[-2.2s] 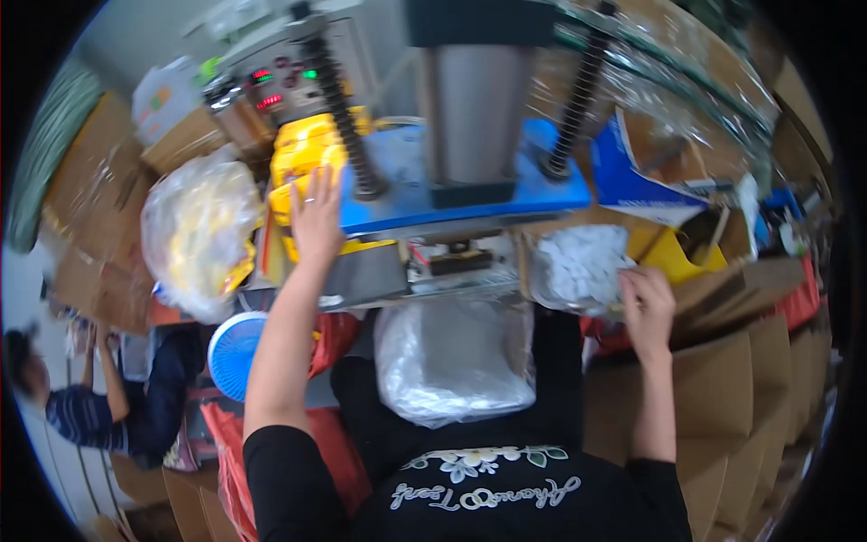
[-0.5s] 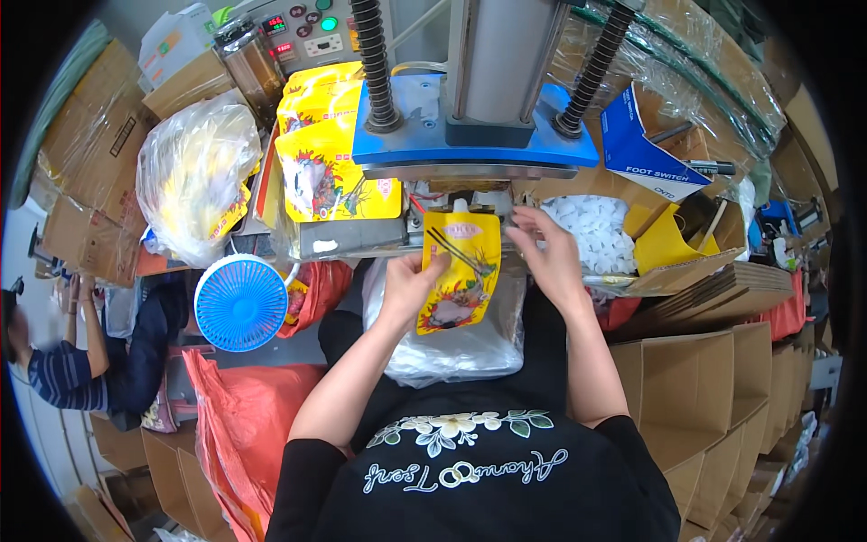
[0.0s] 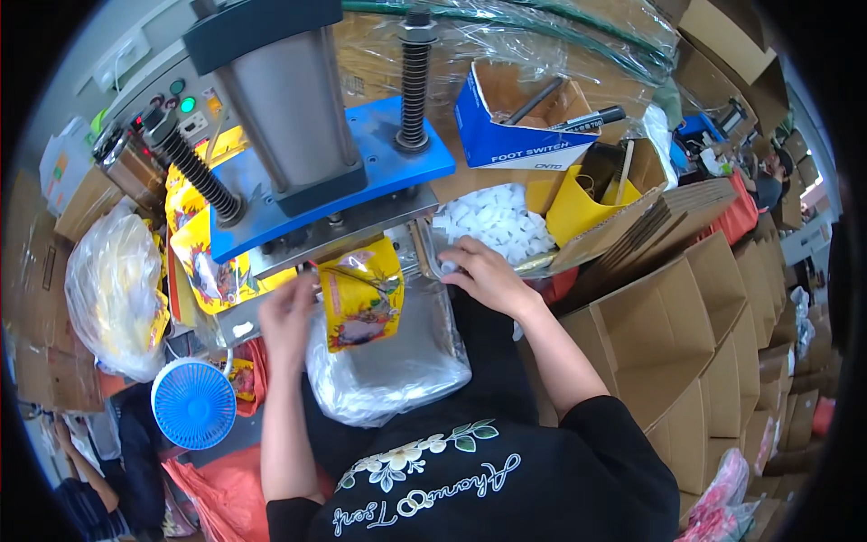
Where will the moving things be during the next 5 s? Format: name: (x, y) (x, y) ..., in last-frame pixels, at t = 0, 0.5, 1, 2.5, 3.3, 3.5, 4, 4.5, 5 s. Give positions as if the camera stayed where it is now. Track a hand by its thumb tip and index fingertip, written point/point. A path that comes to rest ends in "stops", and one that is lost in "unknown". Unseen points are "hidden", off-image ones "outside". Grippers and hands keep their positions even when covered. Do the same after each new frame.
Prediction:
yellow printed pouch: (224, 264) (301, 318) (363, 328) hidden hidden hidden hidden hidden hidden
yellow printed pouch: hidden (223, 262) (223, 262) (366, 316) (366, 300) (366, 300) hidden hidden hidden
yellow printed pouch: hidden hidden hidden (230, 258) (270, 307) (319, 323) (388, 315) (371, 304) (373, 295)
yellow printed pouch: hidden hidden hidden hidden (224, 262) (224, 262) (224, 262) (224, 262) (283, 307)
white plastic spout: (448, 267) (429, 265) (363, 262) hidden hidden hidden hidden hidden hidden
white plastic spout: hidden hidden hidden hidden (454, 244) (392, 292) (397, 264) hidden hidden
left hand: (317, 288)/(307, 277) (312, 341)/(309, 335) (359, 314)/(363, 314) (359, 304)/(365, 305) (283, 332)/(280, 326) (332, 349)/(330, 337) (377, 312)/(382, 312) (342, 280)/(349, 281) (288, 334)/(285, 325)
right hand: (451, 274)/(447, 256) (434, 271)/(429, 254) (401, 272)/(395, 246) (419, 249)/(421, 228) (453, 252)/(442, 238) (405, 298)/(391, 285) (398, 284)/(382, 254) (471, 247)/(470, 237) (468, 227)/(478, 207)

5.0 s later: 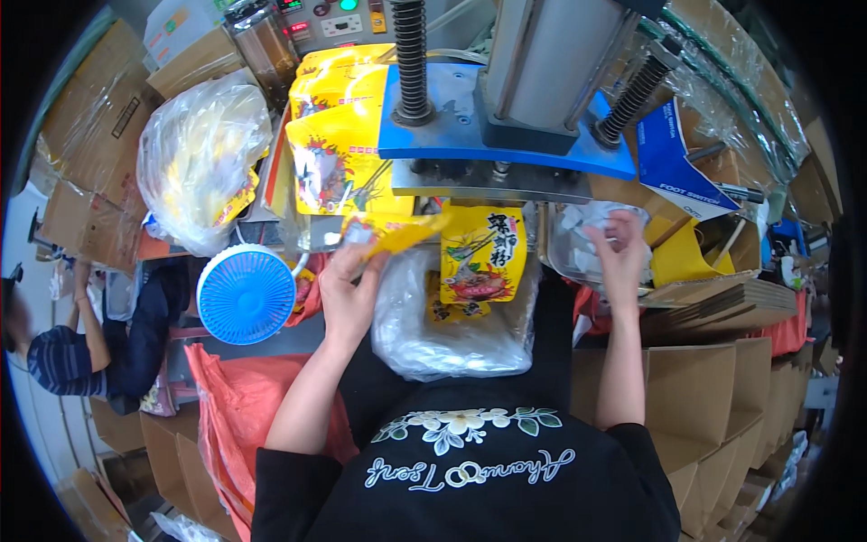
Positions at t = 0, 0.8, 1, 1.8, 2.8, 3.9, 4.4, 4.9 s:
yellow printed pouch: (393, 230) (479, 264) (469, 261) hidden hidden hidden hidden hidden
yellow printed pouch: (343, 163) (343, 163) (343, 163) (464, 303) (481, 252) hidden hidden hidden
yellow printed pouch: hidden hidden hidden (345, 167) (354, 216) (472, 264) (483, 258) hidden
yellow printed pouch: hidden hidden hidden hidden (336, 162) (336, 162) (380, 222) (454, 291)
white plastic spout: hidden hidden hidden hidden hidden hidden (574, 221) (481, 270)
left hand: (380, 259)/(381, 250) (465, 233)/(471, 240) (446, 222)/(445, 220) (447, 305)/(448, 301) (364, 251)/(362, 237) (446, 235)/(448, 236) (362, 254)/(363, 241) (437, 293)/(437, 289)
right hand: (589, 229)/(603, 216) (575, 249)/(582, 240) (570, 272)/(570, 254) (486, 292)/(488, 275) (575, 241)/(571, 224) (559, 223)/(555, 207) (565, 230)/(571, 217) (488, 278)/(484, 262)

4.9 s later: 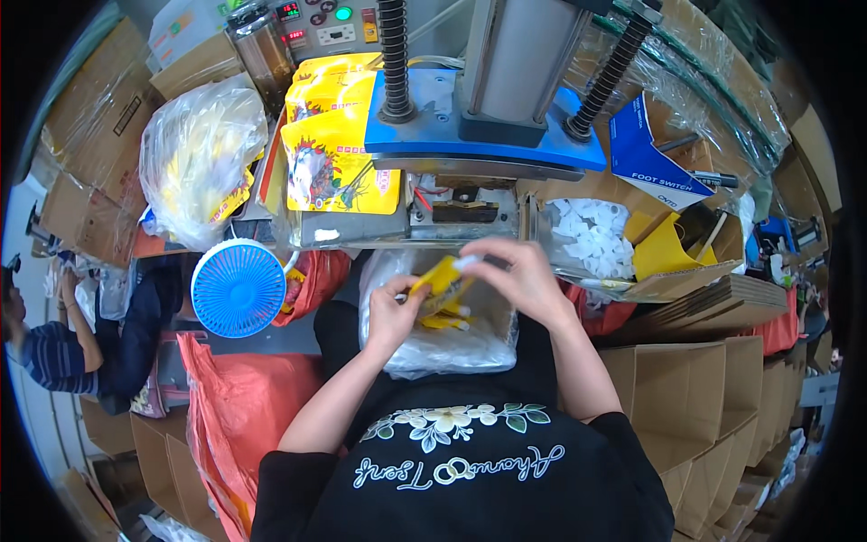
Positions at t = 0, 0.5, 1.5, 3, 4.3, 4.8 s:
yellow printed pouch: (440, 282) (461, 283) (465, 250) hidden hidden hidden
yellow printed pouch: (336, 165) (336, 165) (388, 234) (462, 250) hidden hidden
yellow printed pouch: hidden hidden (332, 166) (395, 251) (472, 254) hidden
yellow printed pouch: hidden hidden hidden (331, 168) (347, 213) (463, 289)
white plastic spout: (466, 263) (481, 242) hidden hidden hidden hidden
white plastic spout: hidden hidden hidden hidden (568, 222) (484, 278)
left hand: (425, 289)/(425, 286) (446, 276)/(446, 277) (379, 259)/(380, 253) (396, 276)/(397, 264) (351, 245)/(352, 239) (444, 299)/(445, 292)
right hand: (472, 270)/(469, 256) (485, 253)/(483, 233) (529, 238)/(531, 218) (498, 248)/(504, 230) (560, 227)/(566, 225) (495, 283)/(490, 268)

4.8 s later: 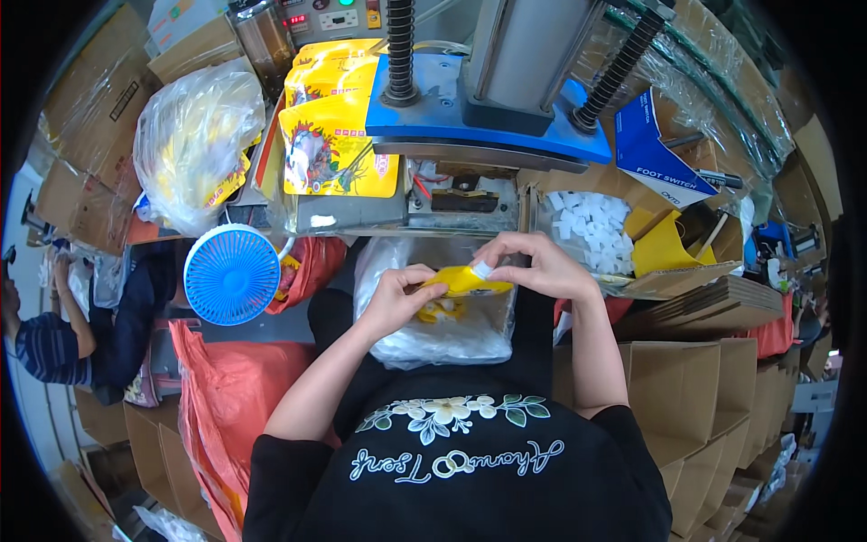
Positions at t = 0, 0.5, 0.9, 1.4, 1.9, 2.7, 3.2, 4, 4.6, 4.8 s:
yellow printed pouch: (461, 280) (466, 246) (467, 237) (467, 237) hidden hidden hidden hidden hidden hidden
yellow printed pouch: (336, 149) (336, 149) (348, 186) (444, 276) (468, 246) (460, 243) hidden hidden hidden hidden
yellow printed pouch: hidden hidden (329, 137) (329, 137) (329, 137) (411, 235) (462, 260) (469, 246) hidden hidden
yellow printed pouch: hidden hidden hidden hidden hidden (333, 151) (333, 151) (342, 197) (459, 278) (462, 255)
white plastic spout: (482, 270) (473, 258) (466, 249) (457, 237) hidden hidden hidden hidden hidden hidden
white plastic spout: hidden hidden (565, 224) (475, 265) hidden hidden hidden hidden hidden hidden
white plastic spout: hidden hidden hidden hidden hidden (509, 228) (470, 195) hidden hidden hidden
white plastic spout: hidden hidden hidden hidden hidden hidden hidden (563, 234) (478, 234) (466, 187)
left hand: (441, 291)/(442, 283) (448, 215)/(454, 222) (366, 226)/(356, 198) (419, 286)/(421, 276) (448, 219)/(454, 225) (409, 262)/(408, 257) (452, 242)/(453, 247) (350, 231)/(348, 218) (441, 268)/(441, 270) (446, 227)/(451, 232)
right hand: (493, 275)/(488, 260) (559, 236)/(563, 224) (564, 228)/(566, 216) (477, 268)/(475, 252) (559, 220)/(564, 210) (513, 233)/(507, 219) (529, 227)/(535, 200) (563, 243)/(558, 226) (483, 252)/(486, 231) (545, 216)/(550, 200)

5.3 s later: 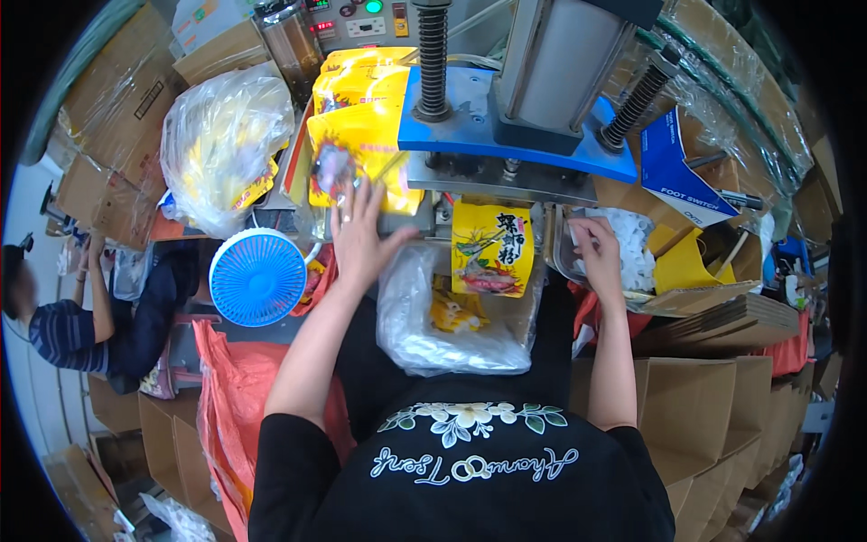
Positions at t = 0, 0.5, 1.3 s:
yellow printed pouch: (363, 169) (440, 263) (485, 251)
white plastic spout: (577, 233) (499, 269) hidden
left hand: (407, 224)/(384, 186) (438, 287)/(440, 279) (445, 214)/(437, 203)
right hand: (575, 233)/(571, 223) (505, 272)/(503, 257) (581, 280)/(578, 261)

